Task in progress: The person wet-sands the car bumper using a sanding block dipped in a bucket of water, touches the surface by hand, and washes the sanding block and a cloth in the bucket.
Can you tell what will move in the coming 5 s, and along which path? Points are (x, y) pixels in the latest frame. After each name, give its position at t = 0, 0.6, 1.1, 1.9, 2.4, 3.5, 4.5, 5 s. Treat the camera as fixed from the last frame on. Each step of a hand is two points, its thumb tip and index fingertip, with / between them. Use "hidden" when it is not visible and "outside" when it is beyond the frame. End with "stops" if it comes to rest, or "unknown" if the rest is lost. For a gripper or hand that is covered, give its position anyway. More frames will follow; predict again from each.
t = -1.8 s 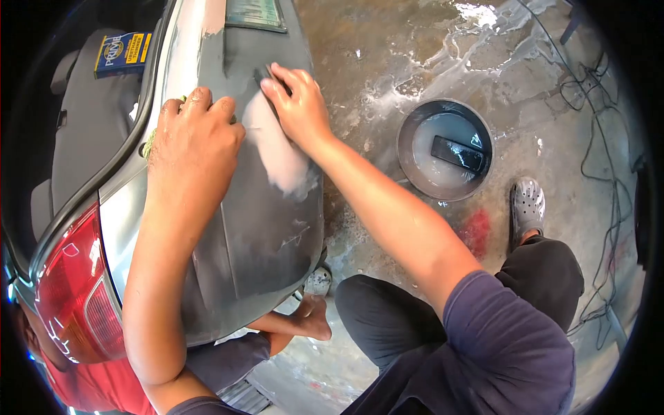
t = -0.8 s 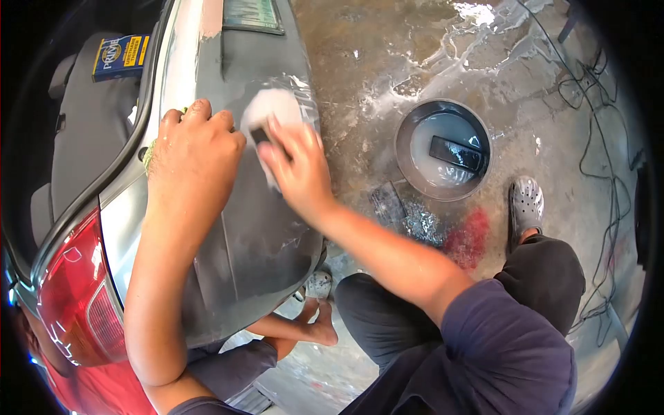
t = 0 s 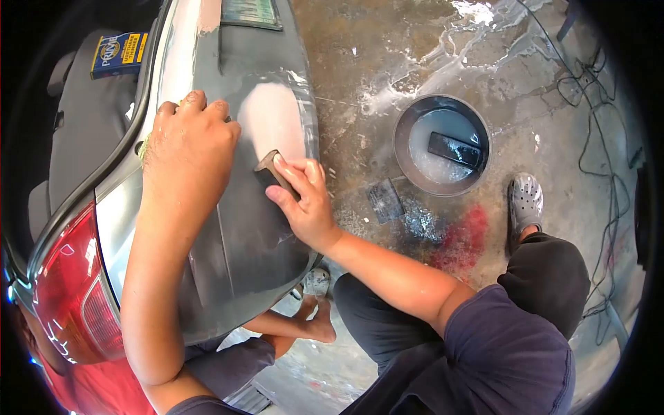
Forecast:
folded dark sandpaper: (276, 173) (260, 100) (252, 77) (266, 112) (260, 86) (270, 118) (264, 69) (265, 79)
yellow-green cloth: (143, 148) (145, 149) (145, 146) (141, 149) (128, 147) (134, 146) stops
left hand: (215, 138)/(219, 139) (216, 141)/(218, 143) (217, 144)/(220, 142) (216, 133)/(217, 135) (203, 126)/(205, 126) (205, 130)/(210, 124) (212, 128)/(215, 130) (215, 127)/(216, 128)
right hand: (263, 181)/(271, 146) (258, 112)/(264, 89) (253, 105)/(259, 78) (262, 123)/(268, 100) (258, 103)/(267, 84) (265, 126)/(273, 107) (256, 83)/(268, 69) (258, 98)/(270, 80)

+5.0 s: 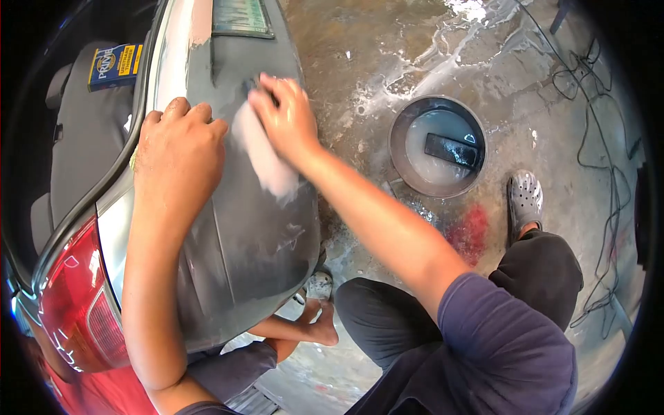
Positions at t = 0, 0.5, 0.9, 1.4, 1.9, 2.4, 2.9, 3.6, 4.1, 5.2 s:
folded dark sandpaper: (257, 89) (259, 85) (270, 180) (266, 170) (263, 164) (263, 162) (258, 122) (266, 168) (262, 120) (270, 165)
right hand: (251, 108)/(262, 90) (244, 92)/(262, 73) (258, 187)/(267, 154) (257, 180)/(264, 150) (256, 171)/(263, 141) (258, 167)/(262, 138) (255, 137)/(259, 111) (259, 175)/(261, 150) (258, 128)/(266, 110) (259, 168)/(266, 138)

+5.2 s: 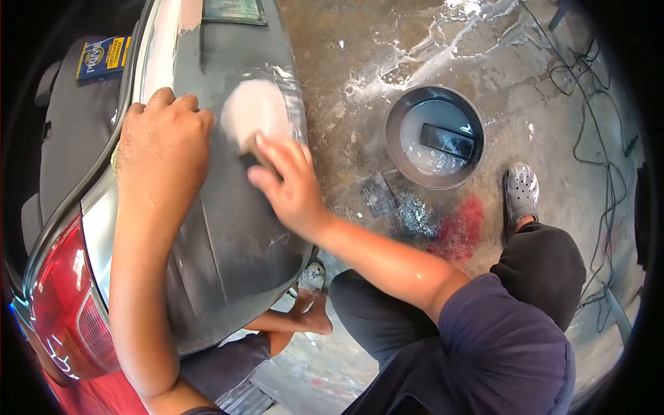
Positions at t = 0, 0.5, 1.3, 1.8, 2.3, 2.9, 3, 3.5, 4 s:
folded dark sandpaper: (261, 156) (262, 160) (269, 170) (262, 158) (246, 119) (249, 110) (254, 166) (345, 94) hidden
right hand: (250, 158)/(257, 126) (255, 166)/(261, 138) (262, 172)/(269, 143) (252, 168)/(261, 134) (242, 134)/(248, 105) (245, 130)/(252, 104) (248, 175)/(251, 144) (341, 101)/(348, 86) (396, 126)/(405, 116)

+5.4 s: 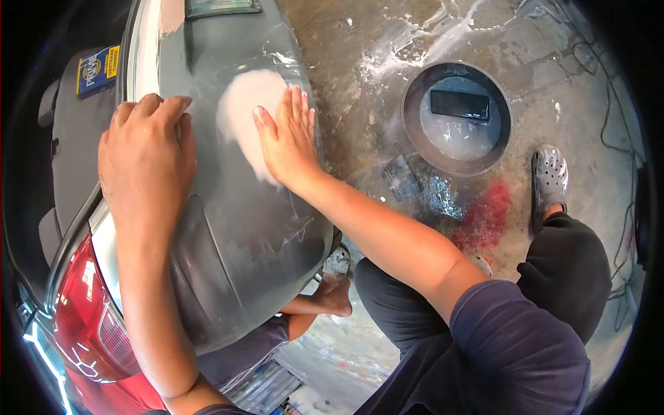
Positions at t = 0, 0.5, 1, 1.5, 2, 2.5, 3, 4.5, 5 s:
left hand: (177, 117)/(180, 103) (178, 120)/(181, 101) (177, 118)/(180, 101) (175, 121)/(177, 105) (174, 114)/(176, 96) (174, 115)/(176, 97) (176, 115)/(178, 98) (176, 125)/(173, 113) (175, 136)/(172, 121)
right hand: (253, 121)/(289, 91) (225, 194)/(263, 130) (220, 251)/(243, 176) (233, 292)/(228, 227) (217, 89)/(256, 59) (224, 264)/(223, 193) (220, 96)/(249, 59) (225, 227)/(197, 155) (283, 207)/(253, 150)

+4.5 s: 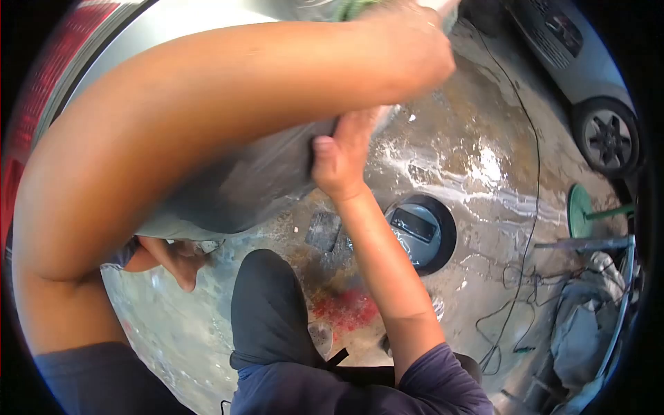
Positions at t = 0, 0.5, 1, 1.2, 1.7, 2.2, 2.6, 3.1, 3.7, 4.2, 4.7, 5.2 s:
folded dark sandpaper: hidden hidden hidden hidden hidden hidden hidden (495, 198) (451, 183) (408, 188) (427, 189) (432, 184)
black rectangular sanding block: (413, 224) (413, 224) (413, 224) (413, 224) (403, 223) (412, 227) (419, 231) (475, 211) (451, 209) (461, 201) (423, 191) (427, 186)
yellow-green cloth: (358, 9) hidden hidden hidden hidden hidden hidden (446, 275) (496, 274) stops
left hand: (404, 71)/(404, 61) (403, 76)/(405, 66) (408, 74)/(406, 65) (401, 70)/(395, 61) (410, 75)/(403, 64) (405, 71)/(402, 63) (410, 77)/(421, 73) (419, 250)/(418, 239) (424, 218)/(433, 186) (411, 197)/(407, 193) (418, 171)/(426, 171) (423, 170)/(429, 170)
right hand: (308, 142)/(354, 82) (318, 177)/(343, 121) (306, 189)/(347, 154) (316, 189)/(343, 158) (399, 228)/(407, 222) (395, 229)/(398, 225) (420, 216)/(430, 211) (489, 195)/(488, 195) (478, 188)/(466, 188) (485, 193)/(486, 180) (428, 189)/(449, 169) (416, 198)/(446, 168)

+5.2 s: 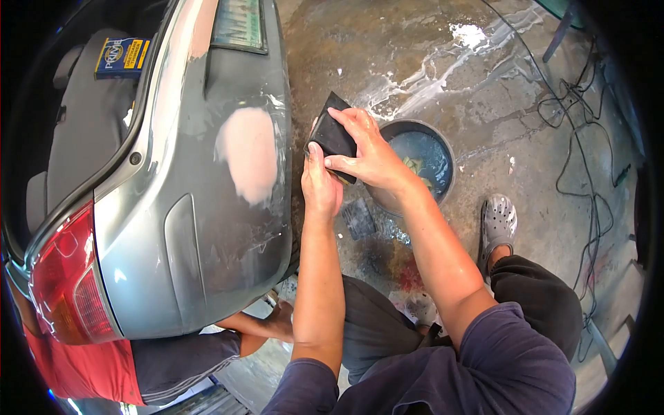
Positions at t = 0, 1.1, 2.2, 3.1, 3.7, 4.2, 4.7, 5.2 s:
folded dark sandpaper: (333, 137) (349, 132) (239, 151) (239, 109) (232, 130) (262, 103) (259, 157) (264, 183)
black rectangular sanding block: (333, 141) (352, 133) (236, 149) (227, 118) (221, 135) (254, 107) (255, 157) (263, 182)
left hand: (306, 141)/(327, 126) (348, 129)/(363, 140) (189, 167)/(199, 145) (175, 161)/(191, 127) stops
right hand: (329, 163)/(329, 113) (364, 149)/(354, 113) (235, 155)/(247, 129) (223, 131)/(236, 109) (224, 142)/(239, 123) (247, 108)/(259, 101) (251, 159)/(265, 138) (255, 183)/(270, 161)

